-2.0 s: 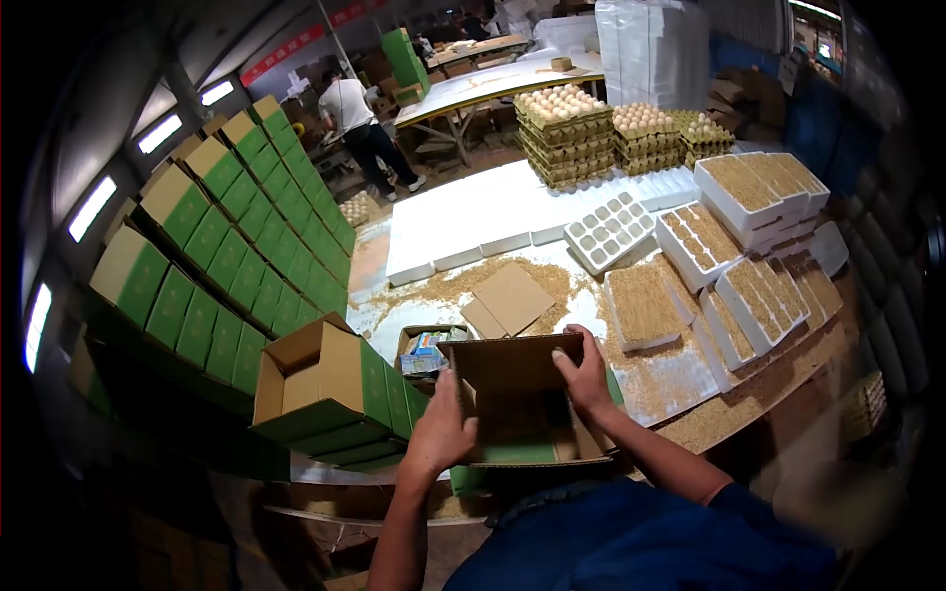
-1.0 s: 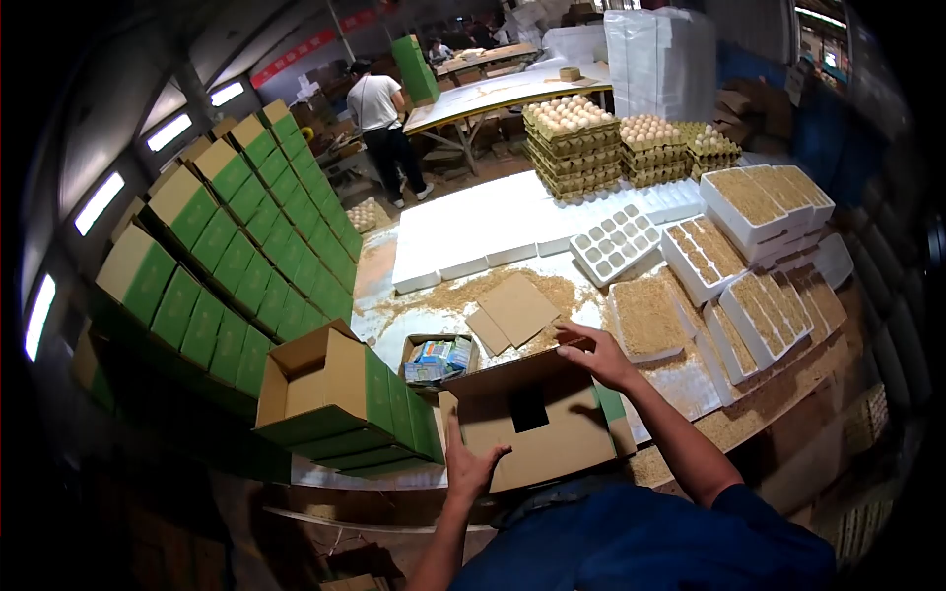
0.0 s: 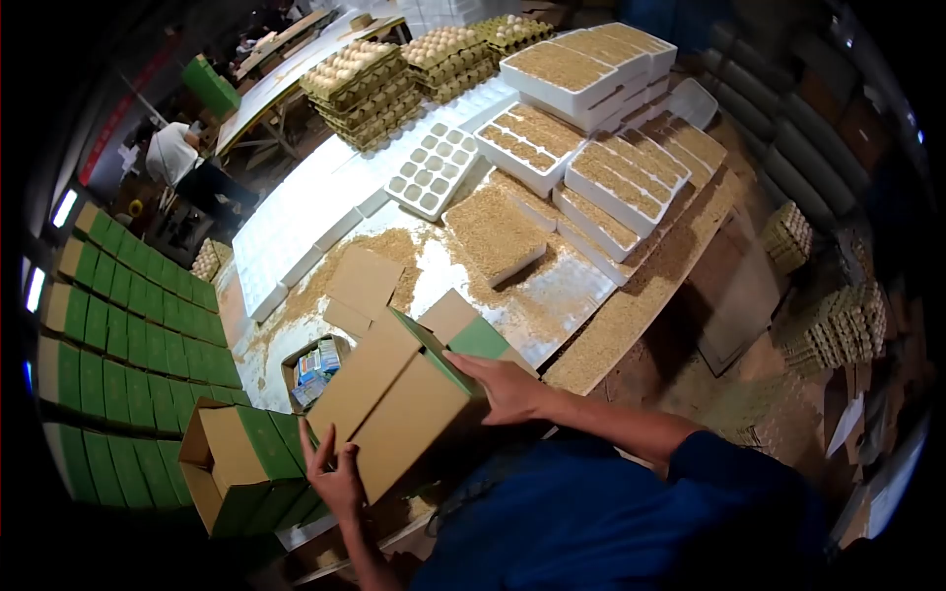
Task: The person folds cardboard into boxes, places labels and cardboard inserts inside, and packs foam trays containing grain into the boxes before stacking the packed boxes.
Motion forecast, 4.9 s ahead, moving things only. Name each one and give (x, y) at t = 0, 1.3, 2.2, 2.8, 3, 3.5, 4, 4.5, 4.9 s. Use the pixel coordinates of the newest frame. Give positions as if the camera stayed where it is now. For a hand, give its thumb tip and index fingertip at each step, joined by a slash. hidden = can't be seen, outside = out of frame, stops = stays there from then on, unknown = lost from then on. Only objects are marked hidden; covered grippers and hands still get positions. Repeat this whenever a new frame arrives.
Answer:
green and brown cardboard box: (396, 402) (437, 380) (432, 378) (437, 373) (437, 374) (455, 399) (465, 379) (452, 374) (440, 367)
white foam tray filled with grain: (494, 233) (493, 237) (485, 234) (471, 210) (467, 192) (442, 319) (437, 336) (439, 344) (439, 348)
left hand: (347, 442)/(327, 426) (385, 418)/(386, 410) (387, 416)/(388, 405) (386, 416)/(383, 402) (385, 415)/(383, 401) (373, 411)/(383, 400) (381, 402)/(371, 384) (360, 410)/(373, 387) (368, 402)/(348, 389)
right hand: (470, 415)/(449, 351) (495, 242)/(502, 249) (518, 234)/(525, 240) (514, 216)/(506, 221) (529, 181)/(514, 188) (455, 256)/(448, 248) (424, 273)/(407, 268) (435, 296)/(422, 299) (439, 304)/(413, 315)

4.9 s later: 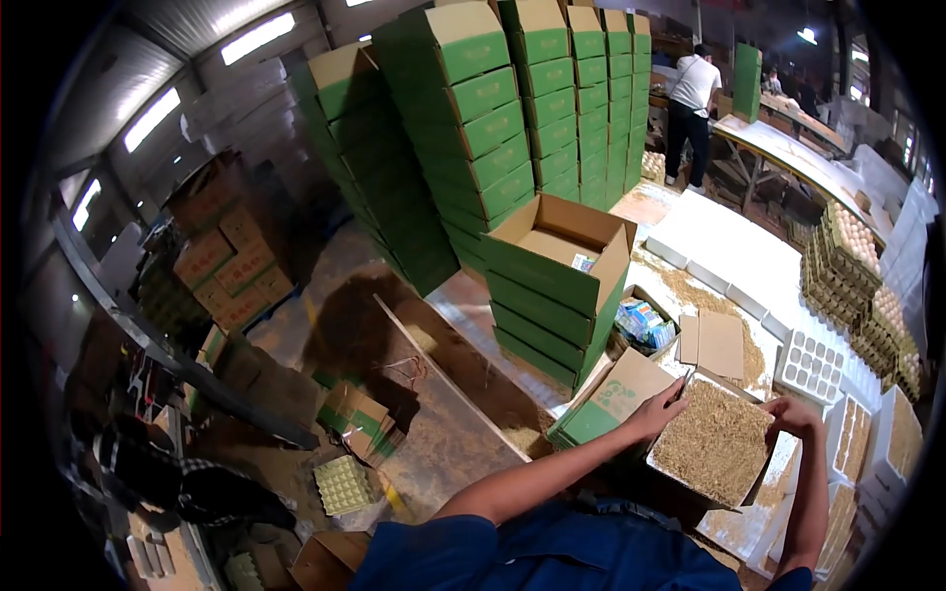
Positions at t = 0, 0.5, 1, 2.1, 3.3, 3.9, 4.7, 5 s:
green and brown cardboard box: (704, 448) (703, 445) (703, 445) (703, 445) (703, 445) (703, 435) (712, 427) (712, 427)
white foam tray filled with grain: (714, 440) (694, 444) (689, 446) (672, 473) (672, 473) hidden hidden hidden
flat cardboard insert sheet: (720, 344) (720, 344) (720, 344) (723, 346) (743, 413) (693, 438) stops
left hand: (687, 401)/(681, 375) (698, 474)/(730, 431) (683, 478)/(713, 441) (691, 468)/(715, 437) (699, 403)/(702, 395) (674, 400)/(682, 381) (659, 336)/(654, 330) (653, 328)/(650, 325)
right hand: (768, 435)/(754, 416) (750, 421)/(745, 416) (793, 403)/(792, 392) (734, 377)/(736, 372) (789, 437)/(785, 434) (737, 460)/(763, 437) (762, 453)/(769, 443) (762, 448)/(766, 438)

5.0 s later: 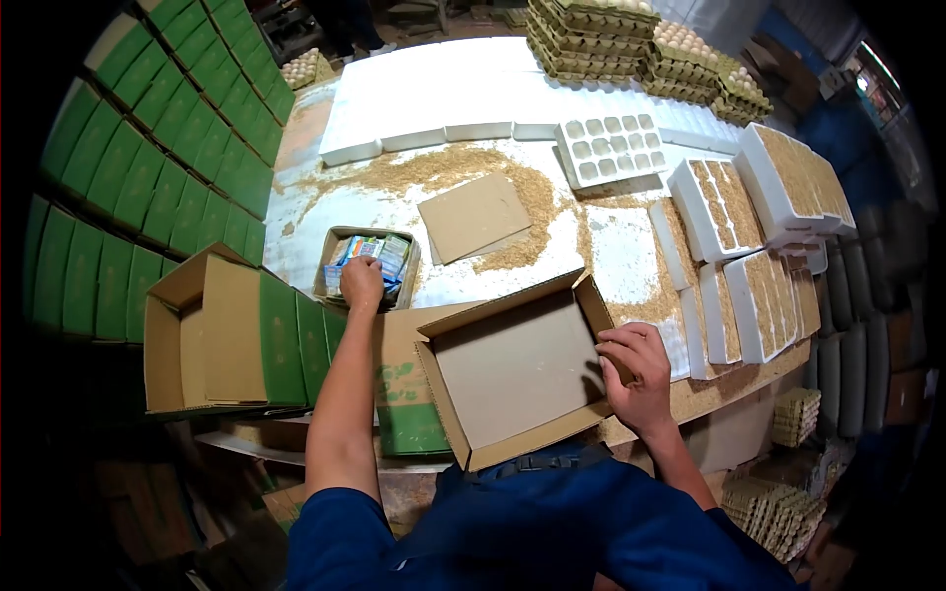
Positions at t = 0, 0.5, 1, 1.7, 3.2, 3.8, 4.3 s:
small colorful label card: hidden hidden hidden (346, 276) (519, 322) (519, 322) (555, 328)
left hand: (378, 266)/(374, 264) (385, 274)/(381, 274) (355, 290)/(355, 290) (360, 292)/(358, 289) (425, 389)/(420, 358) (468, 401)/(439, 361) (374, 428)/(364, 403)

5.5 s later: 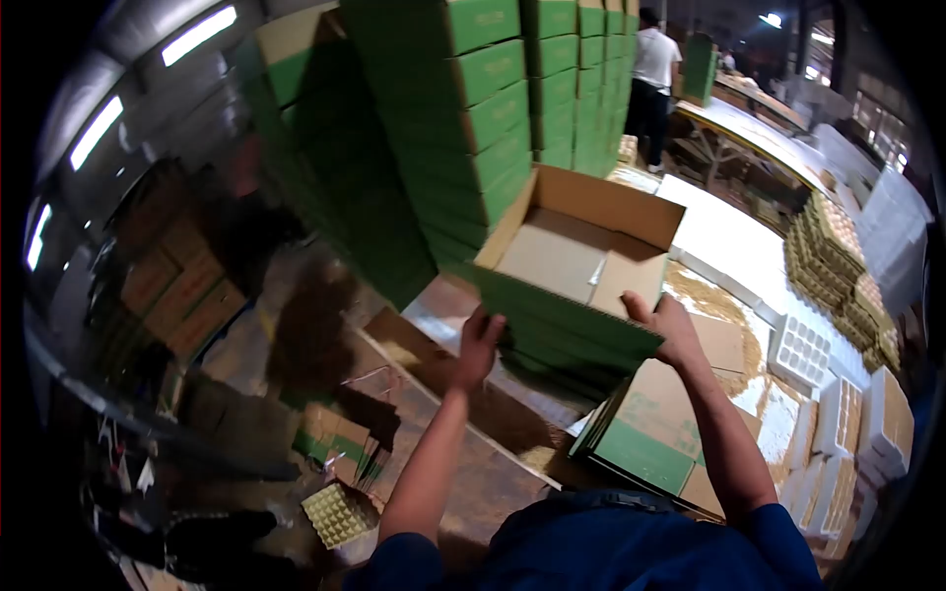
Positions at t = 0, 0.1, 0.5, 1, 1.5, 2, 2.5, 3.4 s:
green and brown cardboard box: (579, 269) (589, 259) (590, 261) (593, 251) stops
flat cardboard insert sheet: (554, 259) (566, 244) (570, 242) (595, 226) (595, 226) hidden hidden hidden
small colorful label card: (596, 273) (607, 262) (615, 251) hidden hidden hidden hidden hidden
left hand: (503, 314)/(501, 300) (513, 308)/(511, 292) (513, 307)/(510, 286) (500, 319)/(492, 293) (491, 320)/(486, 299) (538, 568)/(563, 564) unknown
right hand: (625, 294)/(642, 322) (637, 288)/(652, 317) (668, 288)/(659, 307) (680, 294)/(662, 308) (690, 303)/(673, 307) (650, 445)/(641, 451) (543, 541)/(536, 538) (383, 495)/(386, 493)

